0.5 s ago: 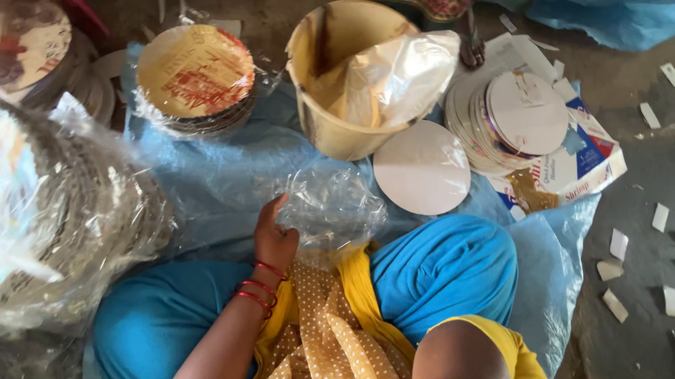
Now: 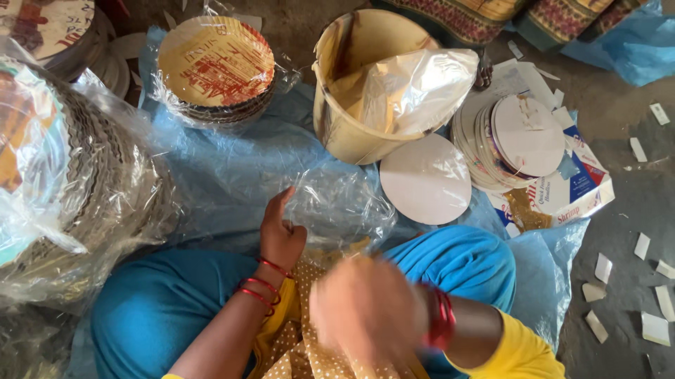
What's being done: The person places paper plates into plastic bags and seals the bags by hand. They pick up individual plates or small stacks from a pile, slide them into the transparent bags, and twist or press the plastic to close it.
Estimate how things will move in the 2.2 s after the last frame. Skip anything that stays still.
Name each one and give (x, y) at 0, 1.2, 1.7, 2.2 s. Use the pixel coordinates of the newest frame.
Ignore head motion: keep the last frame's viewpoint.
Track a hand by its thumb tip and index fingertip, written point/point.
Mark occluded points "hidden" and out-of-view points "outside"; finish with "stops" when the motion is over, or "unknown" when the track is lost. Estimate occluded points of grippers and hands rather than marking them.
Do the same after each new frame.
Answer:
clear plastic bag: (341, 207) (284, 204) (318, 225) (323, 201)
left hand: (295, 225)/(294, 186) (327, 277)/(344, 237) (363, 328)/(394, 305) (327, 273)/(342, 237)
right hand: (328, 255)/(321, 245) (302, 219)/(292, 191) (306, 208)/(292, 171) (317, 195)/(319, 149)

